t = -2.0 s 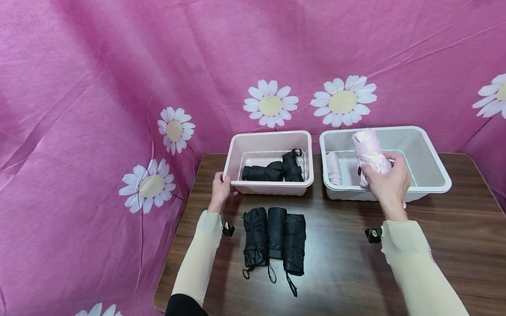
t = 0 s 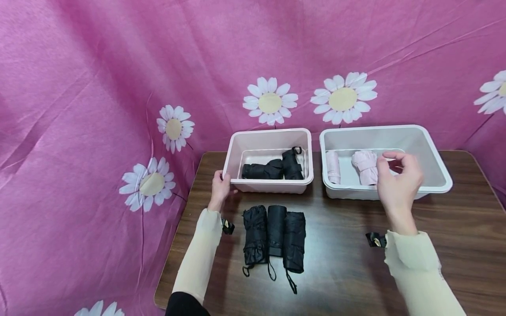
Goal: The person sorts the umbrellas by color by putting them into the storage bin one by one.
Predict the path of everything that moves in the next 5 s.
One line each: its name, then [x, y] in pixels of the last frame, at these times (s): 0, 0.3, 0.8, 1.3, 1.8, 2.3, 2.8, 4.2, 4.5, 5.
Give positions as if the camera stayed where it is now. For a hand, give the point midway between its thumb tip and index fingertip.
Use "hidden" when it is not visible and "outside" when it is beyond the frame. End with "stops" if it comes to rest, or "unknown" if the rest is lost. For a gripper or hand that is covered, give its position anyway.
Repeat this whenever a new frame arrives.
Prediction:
black folded umbrella: [294, 241] [294, 241] [294, 241] [294, 241] [296, 239] [301, 234] [303, 234] [302, 222] [303, 214] [310, 196]
right hand: [393, 157] [364, 177] [308, 223] [301, 235] [304, 233] [309, 231] [311, 234] [310, 226] [311, 218] [318, 200]

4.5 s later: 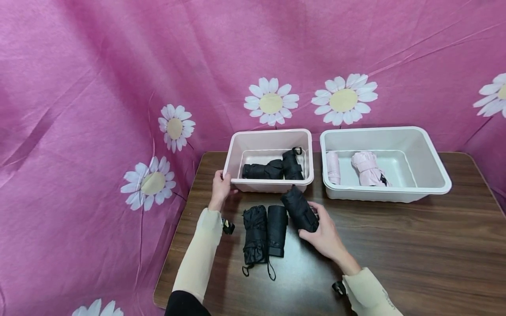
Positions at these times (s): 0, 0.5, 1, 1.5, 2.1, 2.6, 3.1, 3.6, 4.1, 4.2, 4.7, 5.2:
black folded umbrella: [303, 214] [310, 196] [314, 177] [317, 166] [310, 158] [308, 153] [307, 152] [290, 162] stops
right hand: [311, 218] [319, 200] [322, 181] [321, 170] [314, 160] [313, 154] [313, 153] [311, 158] [313, 156] [313, 155] [308, 161] [294, 197]

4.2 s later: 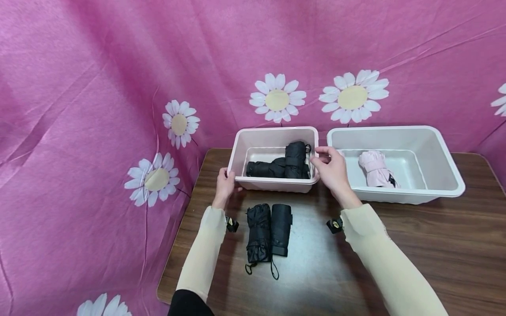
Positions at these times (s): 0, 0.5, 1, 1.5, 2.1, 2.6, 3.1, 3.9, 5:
right hand: [320, 153] [315, 160] [299, 197] [294, 217] [290, 222] [288, 223] [292, 225] [295, 232] [297, 231]

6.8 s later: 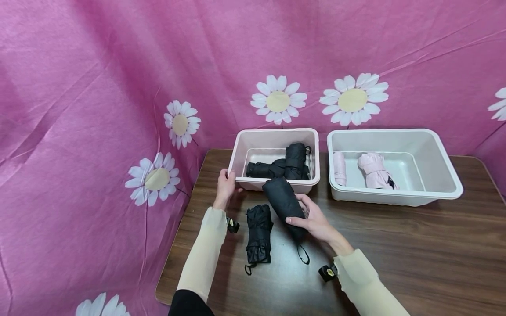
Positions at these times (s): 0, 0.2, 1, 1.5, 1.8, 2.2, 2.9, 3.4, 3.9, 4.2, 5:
smooth flat black folded umbrella: [287, 208] [287, 200] [290, 182] [292, 169] [291, 164] [290, 159] [286, 154] [279, 155] [267, 157] stops
right hand: [294, 209] [294, 203] [301, 185] [302, 174] [301, 168] [300, 163] [298, 160] [294, 161] [297, 164] [295, 166] [278, 198]

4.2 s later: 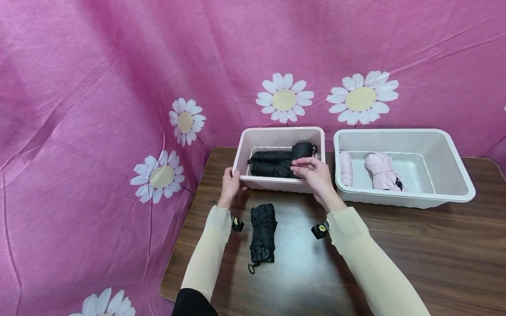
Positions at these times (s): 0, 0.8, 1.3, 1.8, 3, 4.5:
wrinkled black folded umbrella: [263, 233] [263, 233] [263, 234] [263, 234] [266, 237] [277, 230]
right hand: [301, 165] [283, 197] [275, 222] [270, 231] [274, 237] [282, 230]

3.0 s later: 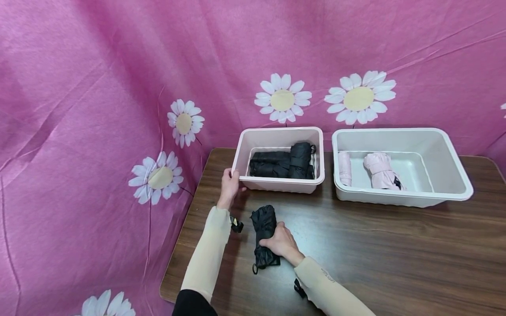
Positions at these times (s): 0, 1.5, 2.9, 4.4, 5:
wrinkled black folded umbrella: [266, 237] [276, 230] [291, 178] [299, 147] [291, 147]
right hand: [273, 238] [281, 230] [296, 181] [305, 146] [299, 146]

